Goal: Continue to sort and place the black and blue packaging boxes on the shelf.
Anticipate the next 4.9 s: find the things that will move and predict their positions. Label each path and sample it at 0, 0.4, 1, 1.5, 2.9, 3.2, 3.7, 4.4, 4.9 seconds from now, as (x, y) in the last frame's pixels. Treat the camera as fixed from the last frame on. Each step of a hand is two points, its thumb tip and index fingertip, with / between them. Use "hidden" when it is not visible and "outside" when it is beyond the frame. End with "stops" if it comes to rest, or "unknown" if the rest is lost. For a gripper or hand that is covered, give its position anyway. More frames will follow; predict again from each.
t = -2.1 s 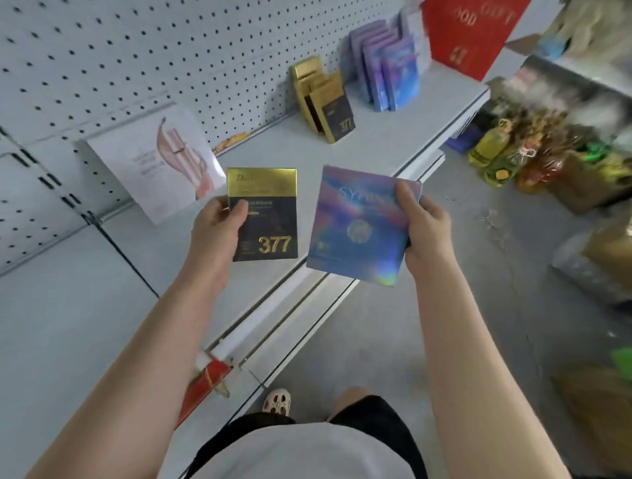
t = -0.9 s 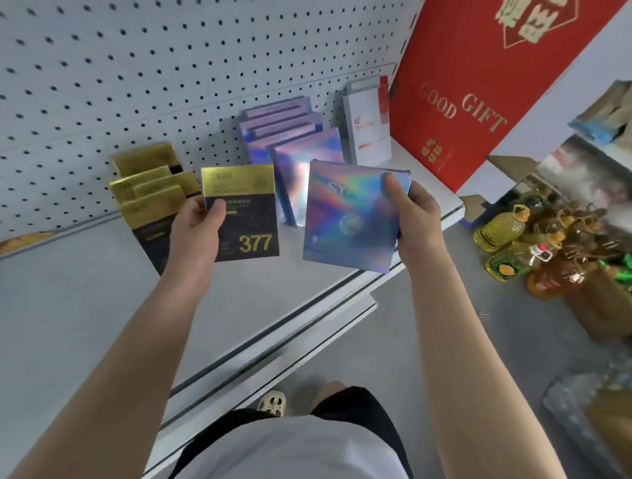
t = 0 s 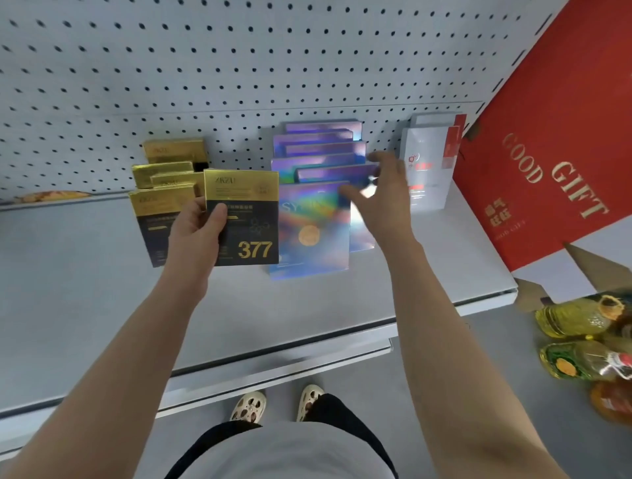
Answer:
black and gold 377 box: (242, 217) (251, 221) (173, 253) (182, 235) hidden hidden hidden hidden hidden
left hand: (220, 205)/(224, 197) (228, 211)/(231, 204) (151, 252)/(150, 236) (156, 249)/(151, 231) outside outside unknown
right hand: (342, 192)/(367, 161) (360, 196)/(378, 172) (190, 234)/(188, 215) (198, 225)/(200, 195) outside outside outside outside outside

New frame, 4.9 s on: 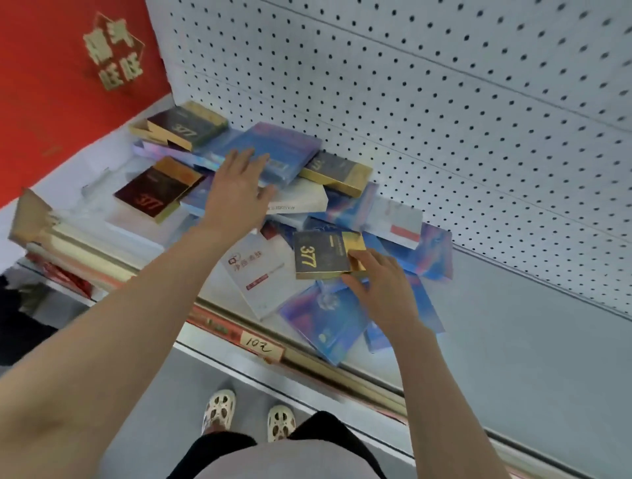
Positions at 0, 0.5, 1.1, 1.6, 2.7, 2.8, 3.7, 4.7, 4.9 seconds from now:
black and gold 377 box: (329, 254) (328, 244) (338, 234) (411, 264) outside outside outside outside outside
blue holographic SYRINX box: (272, 151) (256, 177) (242, 217) (328, 290) (465, 434) outside outside outside outside
left hand: (270, 187)/(258, 159) (271, 237)/(274, 203) (253, 189)/(237, 154) (335, 304)/(340, 259) (451, 353)/(450, 363) (499, 401)/(500, 413) outside outside outside
right hand: (348, 277)/(354, 258) (330, 250)/(378, 232) (358, 237)/(385, 231) (438, 267)/(456, 267) outside outside outside outside outside

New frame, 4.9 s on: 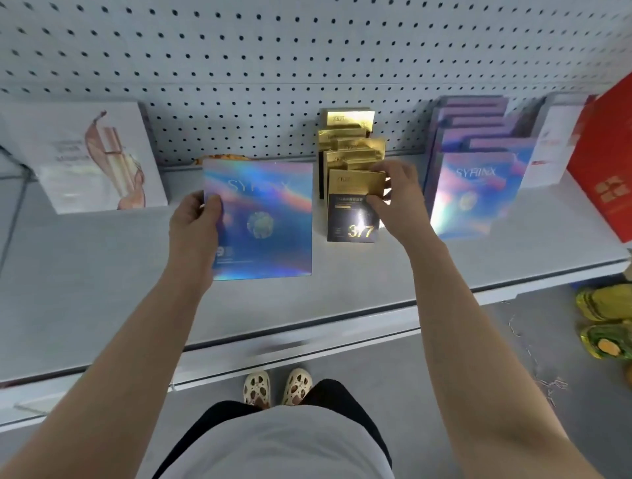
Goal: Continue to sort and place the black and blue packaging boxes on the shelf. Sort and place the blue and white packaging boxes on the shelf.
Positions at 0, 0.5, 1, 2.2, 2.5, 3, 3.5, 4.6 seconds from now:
blue holographic SYRINX box: (259, 219) (292, 228) (457, 229) (484, 201) (497, 199) stops
left hand: (214, 197)/(224, 196) (255, 205)/(264, 206) (442, 236)/(441, 216) (437, 225)/(430, 203) (343, 284)/(341, 268) outside outside outside
right hand: (371, 199)/(372, 172) (395, 176)/(397, 168) (500, 211)/(506, 189) (507, 184)/(510, 158) (388, 249)/(379, 233) (76, 430)/(66, 412) outside outside

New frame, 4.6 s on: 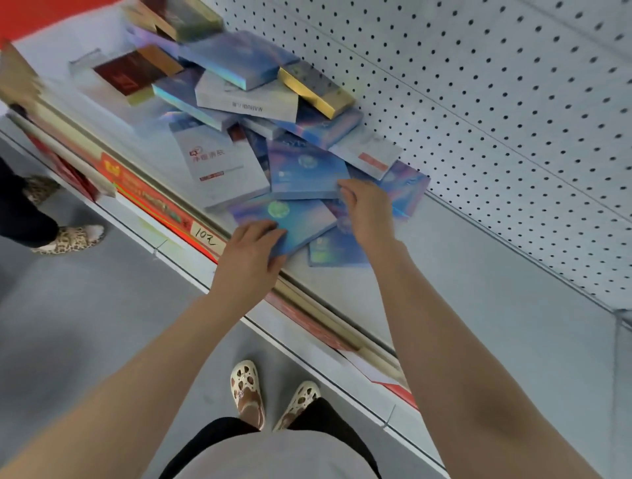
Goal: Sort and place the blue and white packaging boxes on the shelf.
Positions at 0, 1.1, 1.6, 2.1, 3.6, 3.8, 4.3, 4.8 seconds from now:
blue holographic SYRINX box: (307, 170) (423, 260) (429, 276) (473, 292) outside outside outside outside
blue holographic SYRINX box: (284, 221) (331, 232) (353, 218) (386, 231) outside outside outside outside
left hand: (278, 258)/(276, 235) (345, 288)/(353, 270) (334, 216)/(296, 170) (369, 244)/(349, 225) outside outside outside outside
right hand: (348, 193)/(342, 187) (431, 266)/(437, 277) (445, 262)/(453, 266) (491, 285)/(493, 287) outside outside outside outside

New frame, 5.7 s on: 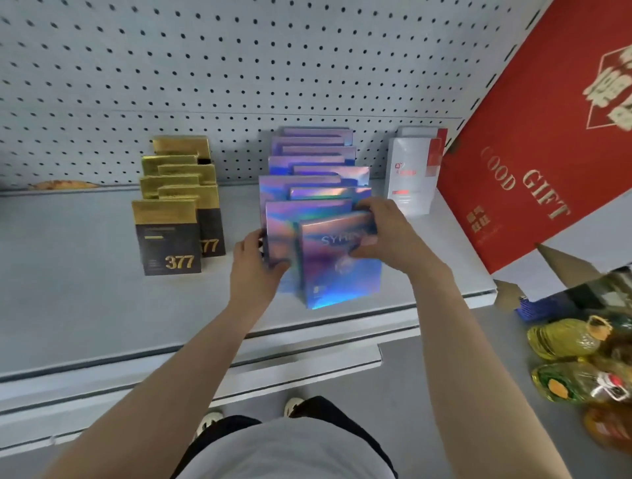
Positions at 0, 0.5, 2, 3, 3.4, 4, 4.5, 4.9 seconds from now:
black and gold 377 box: (207, 219) (207, 219) (134, 219) (127, 213) stops
black and gold 377 box: (168, 237) (168, 237) (105, 239) (87, 234) stops
blue holographic SYRINX box: (288, 242) (283, 235) (278, 227) stops
blue holographic SYRINX box: (341, 260) (332, 243) (351, 236) stops
row of black and gold boxes: (178, 168) (178, 168) (107, 166) (116, 163) stops
left hand: (287, 265)/(269, 238) (281, 258)/(267, 237) (102, 231)/(76, 197) outside outside outside outside outside
right hand: (352, 255)/(358, 211) (338, 241)/(348, 184) (94, 156)/(129, 142) (40, 263)/(54, 235) outside outside outside outside

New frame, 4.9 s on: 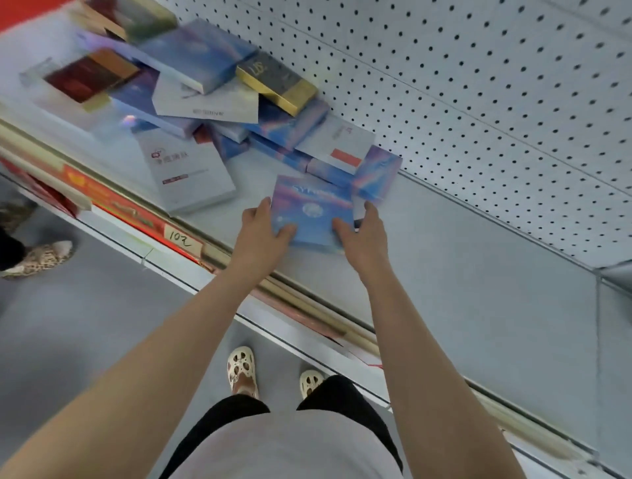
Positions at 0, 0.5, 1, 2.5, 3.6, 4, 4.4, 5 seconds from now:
blue holographic SYRINX box: (312, 211) (144, 154) (68, 172) outside outside outside outside outside
white box with red corner: (185, 169) (191, 168) (198, 167) outside outside outside outside outside
left hand: (293, 222)/(271, 200) (159, 174)/(145, 164) (68, 186)/(53, 175) outside outside outside outside outside
right hand: (334, 220)/(362, 202) (252, 154)/(256, 146) (182, 192)/(228, 171) outside outside outside outside outside

